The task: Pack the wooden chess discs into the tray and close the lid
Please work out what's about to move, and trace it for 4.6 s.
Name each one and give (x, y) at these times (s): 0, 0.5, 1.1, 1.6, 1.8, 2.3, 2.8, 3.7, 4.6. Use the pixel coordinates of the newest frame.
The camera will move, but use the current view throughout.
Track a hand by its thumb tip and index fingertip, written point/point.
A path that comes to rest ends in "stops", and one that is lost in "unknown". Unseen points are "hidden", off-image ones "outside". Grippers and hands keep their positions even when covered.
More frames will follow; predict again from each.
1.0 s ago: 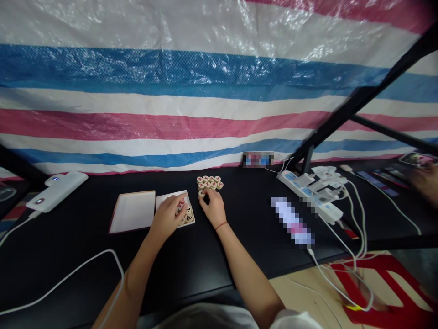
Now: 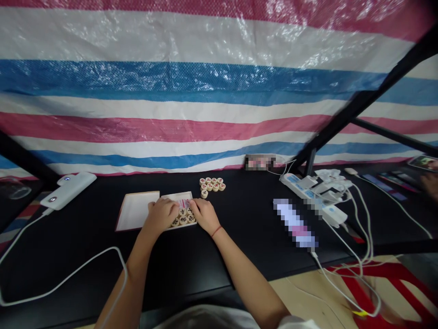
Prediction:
round wooden chess disc: hidden hidden (198, 196) (215, 198) (212, 195) (211, 195) hidden hidden hidden
round wooden chess disc: hidden (172, 212) (173, 199) (175, 193) (180, 196) (191, 204) (212, 194) stops
left hand: (175, 205)/(179, 210) (176, 210)/(175, 213) (183, 197)/(180, 195) (180, 197)/(176, 189) (184, 200)/(181, 192) (189, 207)/(192, 200) (187, 203)/(190, 196) (187, 204)/(190, 198) (183, 208)/(180, 212)
right hand: (191, 201)/(189, 208) (190, 201)/(189, 205) (198, 200)/(197, 194) (215, 200)/(216, 195) (214, 198)/(212, 197) (191, 208)/(191, 203) (213, 199)/(210, 194) (211, 197)/(210, 193) (188, 206)/(189, 210)

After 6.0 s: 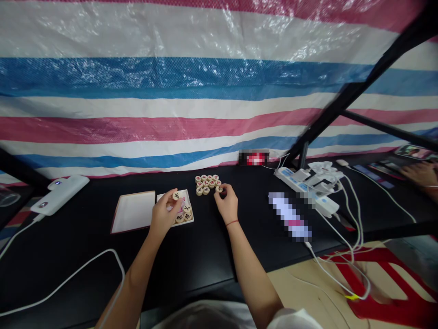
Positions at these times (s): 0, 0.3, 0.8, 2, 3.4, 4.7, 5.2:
round wooden chess disc: (176, 196) (177, 197) (187, 204) (213, 191) stops
round wooden chess disc: hidden hidden hidden hidden (181, 200) (190, 203) (223, 188)
left hand: (180, 199)/(177, 190) (181, 199)/(178, 192) (185, 207)/(189, 198) (185, 204)/(188, 198) (182, 202)/(180, 200) (188, 207)/(191, 200) (182, 202)/(185, 194)
right hand: (218, 192)/(219, 188) (213, 195)/(214, 194) (186, 208)/(187, 202) (213, 194)/(212, 191) (190, 205)/(185, 199) (189, 206)/(189, 201) (222, 191)/(223, 186)

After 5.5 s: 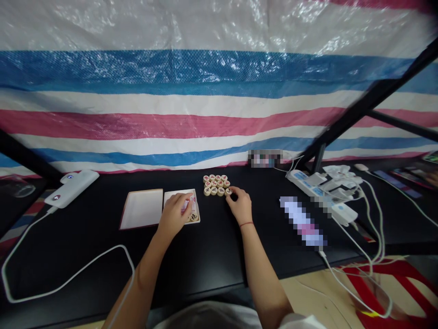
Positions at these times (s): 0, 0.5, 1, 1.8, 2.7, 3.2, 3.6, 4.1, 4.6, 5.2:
round wooden chess disc: hidden hidden hidden (189, 202) (213, 197) (211, 201) hidden hidden hidden hidden
round wooden chess disc: hidden hidden (171, 213) (179, 201) (183, 194) (182, 194) (199, 206) (211, 198) stops
left hand: (189, 201)/(194, 196) (175, 200)/(177, 200) (173, 212)/(174, 215) (187, 201)/(188, 199) (187, 196)/(185, 190) (185, 196)/(183, 189) (197, 207)/(201, 198) (195, 204)/(198, 194) (193, 203)/(196, 197) (191, 202)/(195, 198)
right hand: (229, 194)/(228, 189) (210, 196)/(205, 195) (196, 203)/(197, 213) (193, 210)/(193, 198) (210, 199)/(214, 197) (212, 204)/(212, 201) (197, 210)/(198, 206) (210, 202)/(207, 193) (212, 202)/(208, 194) (212, 203)/(212, 199)

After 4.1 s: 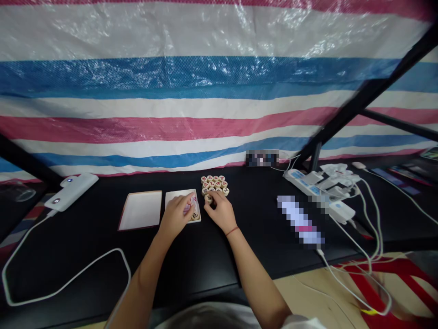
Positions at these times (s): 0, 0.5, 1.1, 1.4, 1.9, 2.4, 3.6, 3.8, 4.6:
round wooden chess disc: hidden hidden hidden hidden (179, 218) (178, 215) (177, 195) (181, 196) (208, 201)
left hand: (192, 205)/(195, 195) (190, 204)/(194, 198) (189, 203)/(192, 199) (185, 202)/(189, 199) (178, 209)/(175, 216) (180, 215)/(179, 218) (182, 198)/(178, 189) (186, 199)/(182, 191) (198, 211)/(201, 200)
right hand: (208, 203)/(204, 194) (209, 203)/(206, 195) (209, 204)/(209, 200) (208, 203)/(209, 201) (192, 207)/(193, 209) (193, 206)/(192, 208) (221, 198)/(222, 197) (217, 203)/(216, 202) (208, 205)/(206, 201)

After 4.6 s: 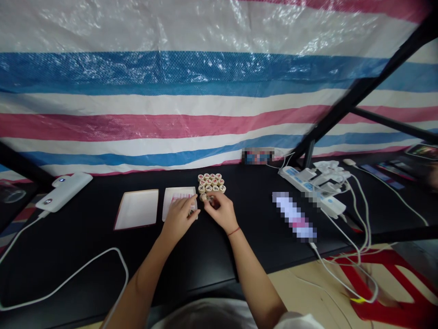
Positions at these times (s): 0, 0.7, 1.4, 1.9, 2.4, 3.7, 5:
round wooden chess disc: hidden hidden hidden hidden (186, 205) (174, 193) (218, 197)
left hand: (196, 209)/(198, 198) (187, 204)/(189, 202) (185, 207)/(183, 213) (188, 212)/(184, 219) (190, 205)/(190, 204) (181, 196)/(175, 187) (191, 204)/(195, 198)
right hand: (205, 203)/(204, 199) (212, 202)/(211, 198) (209, 198)/(205, 195) (195, 206)/(191, 208) (195, 209)/(190, 201) (216, 196)/(217, 192) (219, 200)/(220, 196)

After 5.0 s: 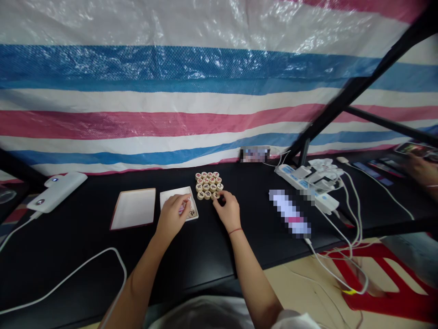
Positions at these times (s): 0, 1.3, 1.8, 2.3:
left hand: (188, 202)/(192, 196) (181, 203)/(182, 202) (185, 208)/(189, 202) (191, 203)/(191, 199)
right hand: (217, 198)/(217, 194) (198, 203)/(193, 200) (194, 204)/(189, 202) (195, 206)/(191, 199)

